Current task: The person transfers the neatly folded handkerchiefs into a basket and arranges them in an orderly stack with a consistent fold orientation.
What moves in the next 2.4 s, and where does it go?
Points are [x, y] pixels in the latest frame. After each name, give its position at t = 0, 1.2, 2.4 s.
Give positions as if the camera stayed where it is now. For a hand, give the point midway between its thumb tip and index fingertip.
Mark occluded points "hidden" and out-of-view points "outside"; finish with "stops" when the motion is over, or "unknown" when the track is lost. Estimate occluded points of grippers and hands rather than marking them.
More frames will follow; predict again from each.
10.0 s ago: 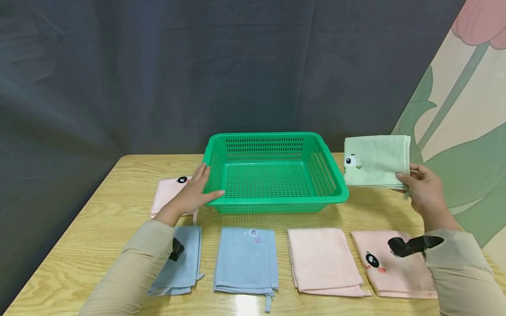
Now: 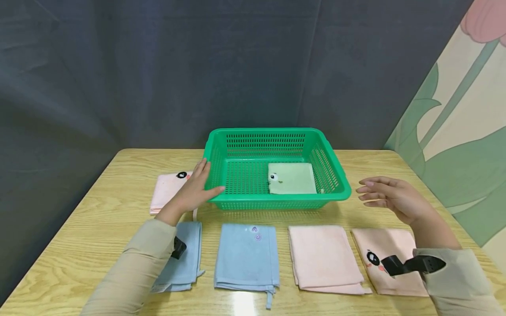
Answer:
right hand: [369, 184] [391, 200] [404, 218]

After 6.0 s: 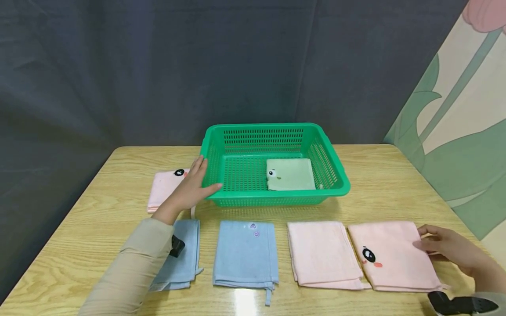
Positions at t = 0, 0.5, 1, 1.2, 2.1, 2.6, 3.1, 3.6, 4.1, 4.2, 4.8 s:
pink handkerchief with cartoon eye: [393, 252] [393, 248] [394, 235] [392, 233] [388, 220] [381, 213] [370, 206] [354, 197] [344, 185] [341, 182] [331, 170]

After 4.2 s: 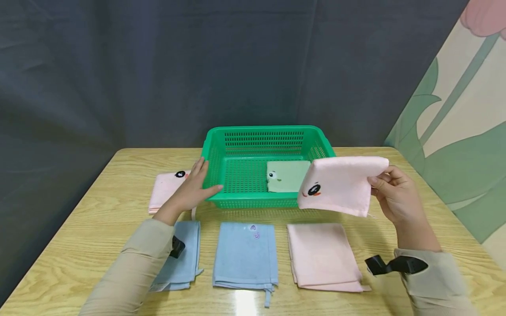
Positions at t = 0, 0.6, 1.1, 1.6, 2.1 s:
pink handkerchief with cartoon eye: [340, 184] [330, 172] [322, 165] [314, 159] hidden
right hand: [375, 174] [365, 164] [356, 156] [346, 151] unknown

